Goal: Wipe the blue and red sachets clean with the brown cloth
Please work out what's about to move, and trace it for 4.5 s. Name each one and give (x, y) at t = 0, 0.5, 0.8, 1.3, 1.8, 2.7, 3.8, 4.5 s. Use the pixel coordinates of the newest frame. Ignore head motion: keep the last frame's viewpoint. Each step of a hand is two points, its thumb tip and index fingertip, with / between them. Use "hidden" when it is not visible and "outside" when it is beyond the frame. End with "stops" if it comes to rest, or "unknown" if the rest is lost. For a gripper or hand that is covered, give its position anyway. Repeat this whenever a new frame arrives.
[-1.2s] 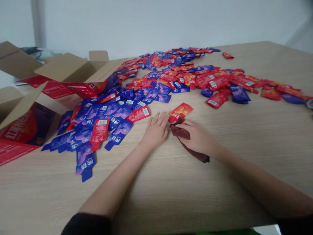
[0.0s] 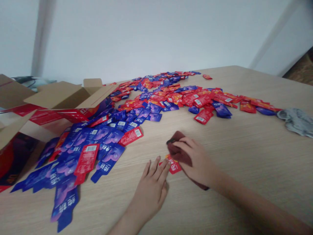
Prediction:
brown cloth: (183, 154) (202, 154) (188, 161) (184, 163) (188, 164) (210, 160) (209, 169) (219, 173)
red sachet: (174, 164) (181, 160) (176, 163) (172, 165) (173, 161) (183, 158) (183, 176) (185, 175)
left hand: (162, 184)/(171, 166) (165, 182)/(172, 165) (166, 182)/(171, 164) (168, 181)/(171, 165) (169, 180)/(171, 166) (174, 157)/(169, 163) (168, 192)/(173, 176) (168, 191)/(173, 176)
right hand: (180, 160)/(172, 146) (195, 154)/(187, 144) (186, 169)/(174, 158) (184, 172)/(171, 161) (190, 171)/(178, 160) (204, 157)/(198, 149) (200, 165)/(193, 162) (211, 171)/(203, 166)

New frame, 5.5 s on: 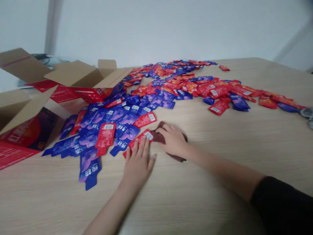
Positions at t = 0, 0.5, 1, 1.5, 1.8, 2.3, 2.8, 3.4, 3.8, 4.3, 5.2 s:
brown cloth: (167, 140) (196, 121) (247, 112) (248, 108) (249, 114) (214, 146) (179, 143) (203, 143) (202, 147) (186, 150) (213, 148)
red sachet: (139, 143) (131, 131) (138, 135) stops
red sachet: hidden hidden hidden (207, 88) (205, 101) (185, 138) (184, 141) (182, 145) (181, 146) (176, 149) (182, 144)
left hand: (153, 156)/(149, 141) (153, 133)/(153, 122) (219, 94)/(224, 88) (215, 97)/(214, 84) (204, 99)/(207, 100) (178, 141)/(180, 136) (179, 166)/(176, 153) (174, 166)/(175, 153) (171, 165)/(174, 153) stops
right hand: (158, 143)/(156, 134) (191, 113)/(188, 109) (241, 103)/(241, 99) (248, 101)/(251, 95) (248, 106)/(248, 99) (204, 144)/(196, 137) (177, 149)/(171, 138) (190, 139)/(185, 129) (193, 144)/(185, 138) (181, 154)/(173, 148) (205, 148)/(200, 150)

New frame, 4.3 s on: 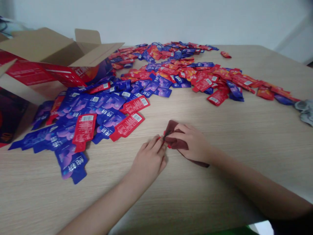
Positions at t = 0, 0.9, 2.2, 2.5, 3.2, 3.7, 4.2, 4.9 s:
brown cloth: (182, 142) (209, 140) (207, 136) (209, 135) (208, 138) (173, 144) (210, 147) (213, 149)
red sachet: (170, 140) (177, 135) (179, 134) (179, 132) (182, 148) (181, 148) stops
left hand: (165, 156)/(167, 145) (164, 156)/(169, 144) (173, 149)/(169, 143) (173, 142)/(170, 132) (173, 139)/(168, 131) (166, 164)/(165, 154) (168, 165)/(169, 148) (167, 164)/(169, 148)
right hand: (176, 146)/(167, 139) (201, 140)/(195, 141) (198, 129)/(191, 127) (197, 130)/(191, 125) (198, 132)/(192, 127) (168, 152)/(162, 142) (199, 142)/(191, 138) (203, 146)/(196, 144)

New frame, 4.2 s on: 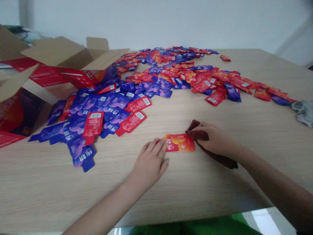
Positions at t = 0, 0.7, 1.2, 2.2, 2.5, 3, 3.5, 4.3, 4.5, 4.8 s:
brown cloth: (206, 142) (209, 145) (189, 146) (202, 140) (194, 138) (193, 135) (184, 133) (167, 135) (147, 126) (140, 119)
red sachet: (179, 143) (179, 143) (172, 143) (180, 140) (175, 140) (161, 137) (164, 142) (147, 134) (130, 127) (129, 127)
left hand: (167, 159)/(168, 144) (166, 158)/(168, 144) (162, 157)/(167, 144) (166, 157)/(168, 142) (166, 157)/(166, 143) (167, 151)/(169, 148) (164, 154)/(166, 144) (155, 148)/(150, 133) (141, 136)/(131, 123) (133, 127)/(125, 116)
right hand: (196, 138)/(189, 135) (200, 142)/(194, 140) (185, 154)/(177, 150) (195, 138)/(189, 130) (188, 140)/(184, 130) (187, 133)/(183, 124) (178, 133)/(172, 124) (160, 138)/(156, 129) (140, 127)/(137, 119) (133, 118)/(130, 111)

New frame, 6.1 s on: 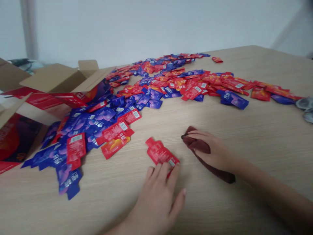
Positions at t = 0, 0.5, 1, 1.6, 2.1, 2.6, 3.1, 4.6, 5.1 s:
brown cloth: (205, 153) (193, 162) (185, 162) (172, 147) (161, 147) (171, 141) (191, 137) (193, 145) (195, 142)
red sachet: (162, 155) (157, 180) (161, 156) (160, 151) (161, 150) (162, 150) (167, 146) (161, 143) (163, 140)
left hand: (176, 182)/(176, 161) (150, 186)/(156, 167) (170, 171)/(164, 149) (163, 171)/(161, 153) (164, 172)/(160, 154) (164, 171)/(160, 152) (164, 170)/(161, 151) (160, 148)/(155, 141) (162, 163)/(165, 150)
right hand: (195, 149)/(186, 138) (185, 159)/(174, 147) (176, 155)/(168, 144) (168, 153)/(161, 141) (160, 151)/(153, 140) (169, 145)/(161, 134) (184, 140)/(178, 133) (185, 141)/(180, 133) (187, 136)/(181, 128)

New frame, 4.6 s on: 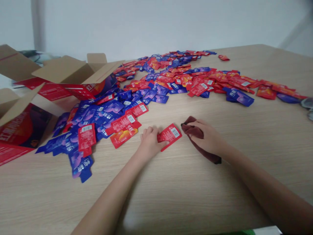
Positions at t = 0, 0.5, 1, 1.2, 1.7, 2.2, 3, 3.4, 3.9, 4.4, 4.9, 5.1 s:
brown cloth: (199, 138) (201, 135) (181, 134) (195, 129) (192, 131) (180, 135) (144, 129) (191, 99) (201, 109) (208, 146) (189, 139) (159, 143)
red sachet: (168, 136) (170, 132) (166, 134) (169, 133) (169, 133) (165, 135) (118, 123) (133, 116) (138, 113) (138, 117) stops
red sachet: (199, 89) (199, 89) (199, 89) (199, 89) (199, 89) (199, 89) (199, 89) (194, 83) (192, 94) (172, 141) (168, 143) (173, 137)
left hand: (166, 141)/(161, 134) (168, 154)/(171, 142) (167, 156)/(169, 141) (165, 156)/(164, 138) (164, 156)/(163, 140) (164, 155)/(163, 140) (133, 138)/(120, 132) (142, 125)/(140, 115) (146, 119)/(145, 111) (164, 135)/(170, 128) (154, 163)/(159, 150) (156, 163)/(159, 152)
right hand: (191, 135)/(186, 127) (194, 129)/(188, 122) (176, 136)/(171, 129) (188, 128)/(183, 123) (187, 133)/(180, 129) (179, 143)/(171, 139) (137, 129)/(133, 122) (185, 93)/(190, 84) (191, 105)/(193, 105) (199, 141)/(188, 139) (178, 134)/(174, 121) (156, 150)/(150, 141)

